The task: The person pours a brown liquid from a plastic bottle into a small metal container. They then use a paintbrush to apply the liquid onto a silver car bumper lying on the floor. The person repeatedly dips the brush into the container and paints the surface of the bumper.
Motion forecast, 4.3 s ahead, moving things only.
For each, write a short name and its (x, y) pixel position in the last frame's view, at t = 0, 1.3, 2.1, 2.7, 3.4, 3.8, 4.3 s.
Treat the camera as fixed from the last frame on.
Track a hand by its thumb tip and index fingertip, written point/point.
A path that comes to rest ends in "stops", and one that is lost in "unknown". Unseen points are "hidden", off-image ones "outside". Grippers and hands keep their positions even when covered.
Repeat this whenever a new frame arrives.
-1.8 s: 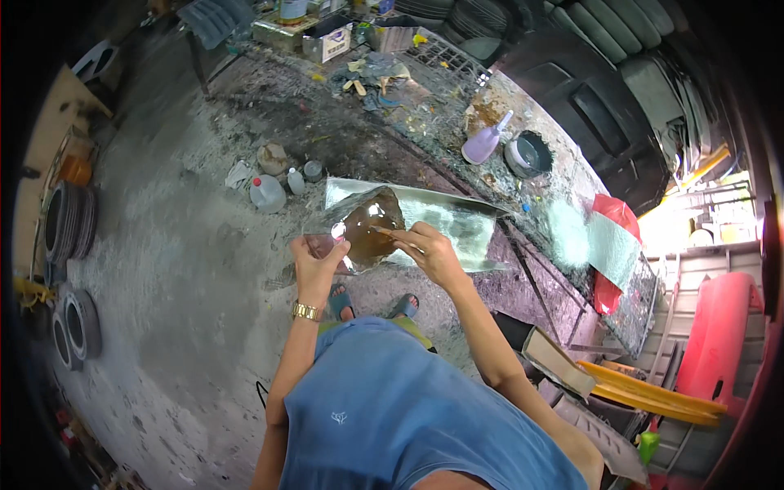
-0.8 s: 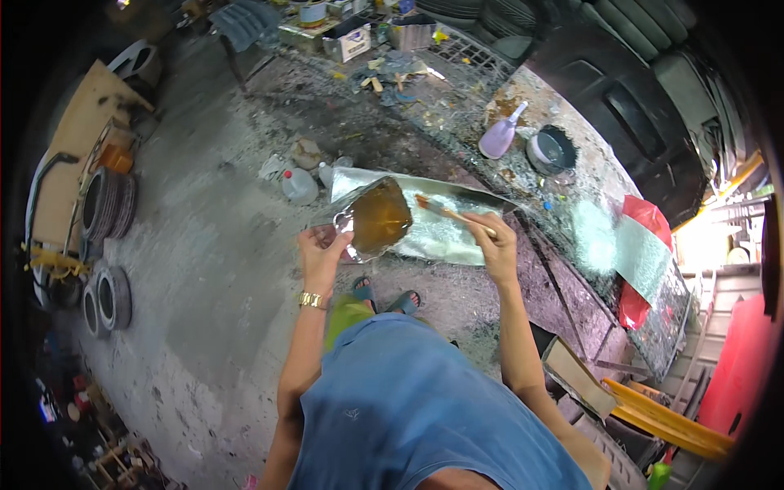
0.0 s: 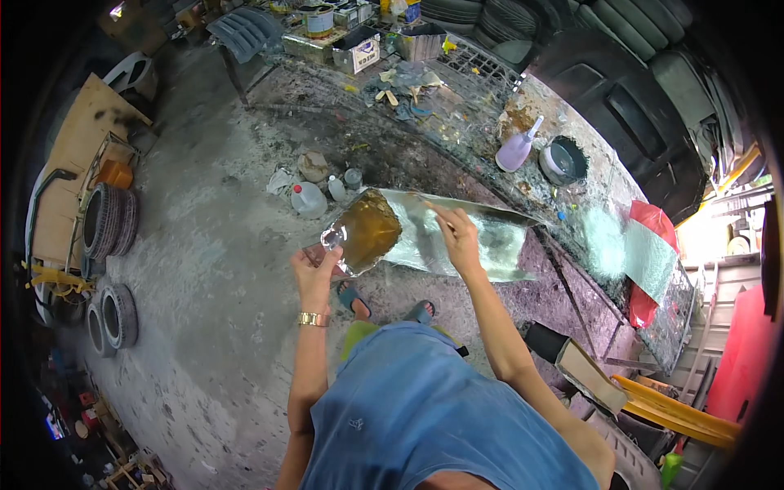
shiny metal container: (358, 234) (345, 236) (336, 241) (347, 238) (379, 228) (377, 228) (353, 211)
wooden-handled paintbrush: (432, 207) (420, 215) (393, 204) (430, 213) (441, 222) (469, 215) (487, 226)
left hand: (338, 249)/(314, 246) (324, 251)/(303, 250) (313, 257)/(295, 256) (323, 256)/(302, 253) (354, 244)/(333, 239) (348, 242)/(327, 235) (319, 211)/(308, 199)
right hand: (439, 219)/(434, 206) (433, 231)/(431, 220) (406, 213)/(400, 201) (434, 224)/(431, 211) (458, 234)/(454, 224) (480, 228)/(480, 217) (479, 236)/(489, 231)

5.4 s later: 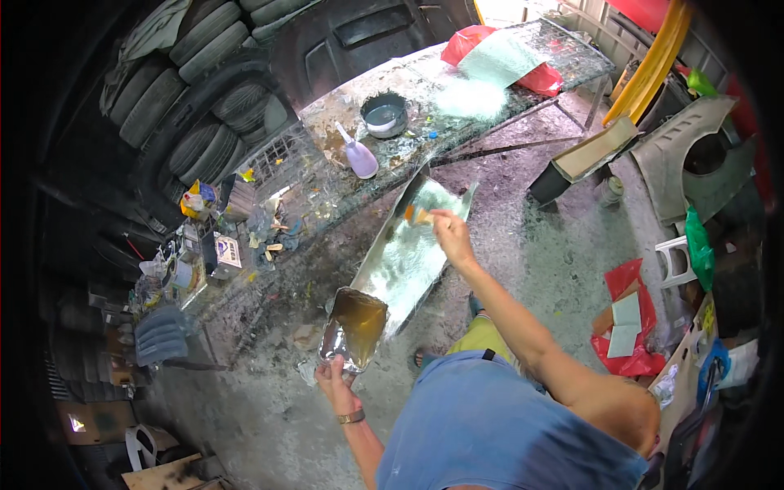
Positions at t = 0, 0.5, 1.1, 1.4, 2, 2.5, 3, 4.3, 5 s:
shiny metal container: (353, 330) (354, 324) (359, 320) (359, 319) (358, 316) (369, 309) (379, 307) (395, 277) (405, 265)
wooden-handled paintbrush: (424, 217) (397, 228) (428, 201) (431, 186) (432, 178) (447, 168) (446, 164) (452, 187) (419, 229)
left hand: (338, 358)/(326, 359) (339, 353)/(327, 356) (346, 350)/(336, 352) (343, 350)/(334, 352) (344, 346)/(334, 350) (359, 341)/(348, 346) (374, 337)/(358, 346) (388, 305)/(366, 318) (405, 288)/(385, 305)
right hand: (436, 217)/(431, 214) (396, 245)/(401, 228) (436, 196)/(430, 195) (438, 189)/(437, 185) (446, 171)/(440, 173) (455, 166)/(451, 166) (455, 165)/(450, 166) (466, 173)/(461, 179) (432, 222)/(424, 223)

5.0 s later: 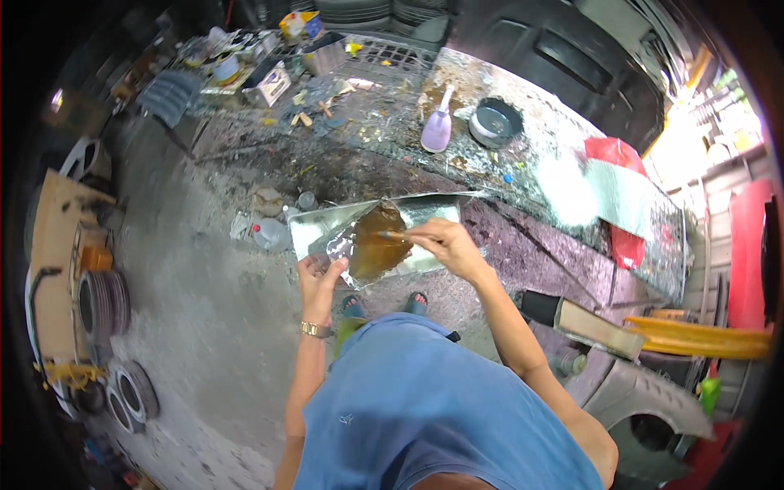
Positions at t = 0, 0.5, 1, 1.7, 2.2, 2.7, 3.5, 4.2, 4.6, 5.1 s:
shiny metal container: (365, 245) (334, 260) (345, 260) (315, 260) (316, 260) (310, 259) (307, 263) (310, 261) (286, 268) (296, 265)
wooden-handled paintbrush: (402, 235) (414, 208) (466, 204) (378, 221) (407, 210) (337, 238) (406, 209) (331, 240) (337, 224) (384, 209)
left hand: (343, 261)/(320, 255) (316, 287)/(299, 288) (328, 287)/(311, 290) (304, 282)/(284, 283) (302, 280)/(286, 284) (301, 278)/(283, 281) (295, 282)/(278, 285) (300, 279)/(279, 280) (273, 290)/(259, 294) (282, 289)/(266, 291)
right hand: (416, 243)/(411, 235) (427, 220)/(421, 209) (483, 219)/(479, 208) (405, 227)/(397, 218) (424, 222)/(419, 211) (350, 241)/(342, 233) (423, 220)/(417, 208) (347, 238)/(345, 233) (358, 231)/(350, 223) (406, 221)/(400, 210)

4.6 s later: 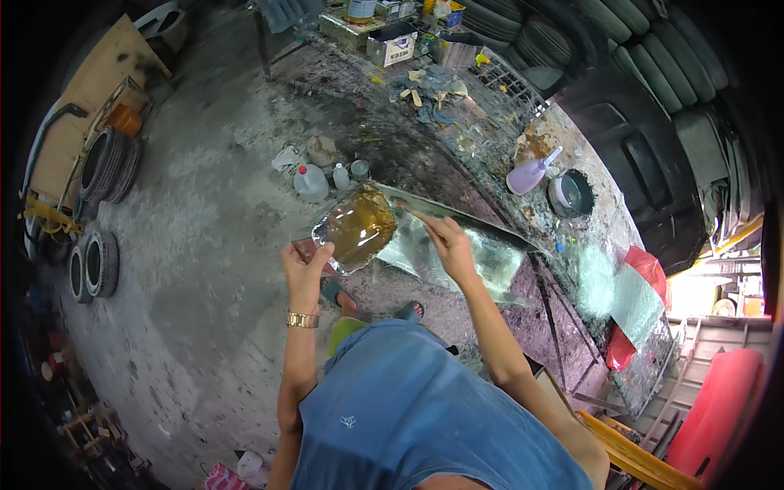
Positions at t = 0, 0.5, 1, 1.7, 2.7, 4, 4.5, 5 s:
shiny metal container: (350, 230) (361, 232) (366, 234) (339, 236) (353, 231) (337, 231) (351, 227) (329, 213)
wooden-handled paintbrush: (415, 213) (465, 223) (395, 226) (397, 199) (381, 229) (421, 214) (477, 235) (445, 225)
left hand: (329, 246)/(305, 241) (338, 248)/(314, 242) (350, 248)/(324, 240) (312, 255)/(291, 251) (331, 249)/(308, 243) (308, 248)/(290, 245) (319, 243)/(301, 238) (292, 223)/(278, 210)
right hand: (432, 230)/(427, 219) (479, 243)/(479, 232) (409, 235)/(406, 225) (407, 216)/(402, 201) (392, 239)/(389, 232) (425, 235)/(424, 218) (478, 252)/(481, 240) (435, 242)/(439, 229)

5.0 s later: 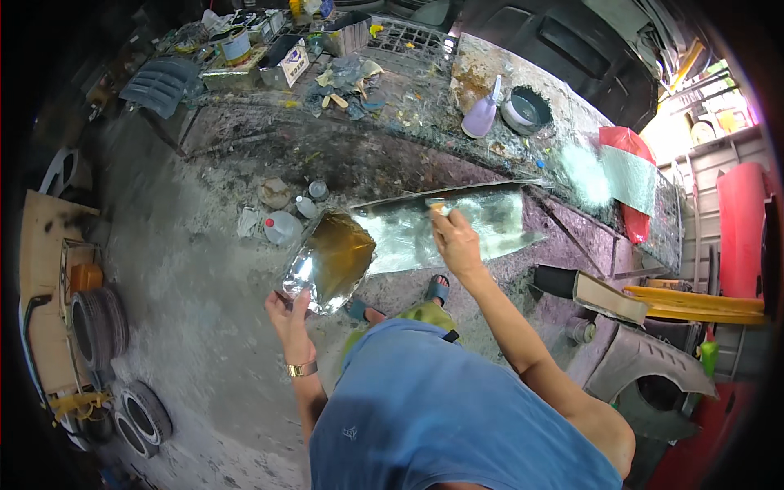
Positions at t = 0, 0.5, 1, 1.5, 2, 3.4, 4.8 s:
shiny metal container: (330, 261) (303, 271) (308, 258) (298, 265) (293, 271) (299, 277) (324, 263)
wooden-handled paintbrush: (439, 208) (379, 220) (464, 203) (430, 207) (383, 220) (382, 222) (520, 199)
left hand: (304, 293)/(281, 286) (277, 304)/(259, 296) (275, 284)/(263, 276) (268, 294)/(256, 284) (265, 300)/(253, 292) (277, 311)/(260, 301) (297, 296)/(278, 286)
right hand: (437, 229)/(435, 216) (382, 238)/(378, 227) (470, 218)/(469, 208) (424, 225)/(428, 216) (391, 234)/(388, 223) (398, 244)/(391, 229) (519, 212)/(519, 200)

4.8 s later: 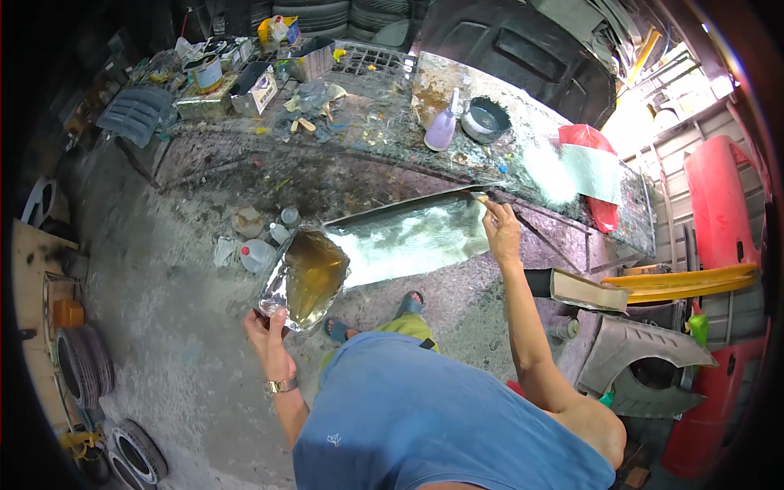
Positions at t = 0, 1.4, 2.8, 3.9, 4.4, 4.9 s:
shiny metal container: (304, 278) (288, 290) (313, 286) (288, 294) (350, 266) (381, 257)
wooden-handled paintbrush: (486, 202) (415, 215) (411, 214) (358, 232) (375, 249) (465, 214)
left hand: (280, 311)/(260, 304) (264, 322)/(248, 314) (296, 324)/(277, 320) (268, 328)/(250, 323) (334, 294)/(308, 293) (365, 284)/(337, 287)
right hand: (487, 214)/(486, 203) (426, 221)/(420, 214) (418, 219)/(416, 213) (372, 244)/(369, 235) (387, 243)/(388, 241) (480, 207)/(477, 215)

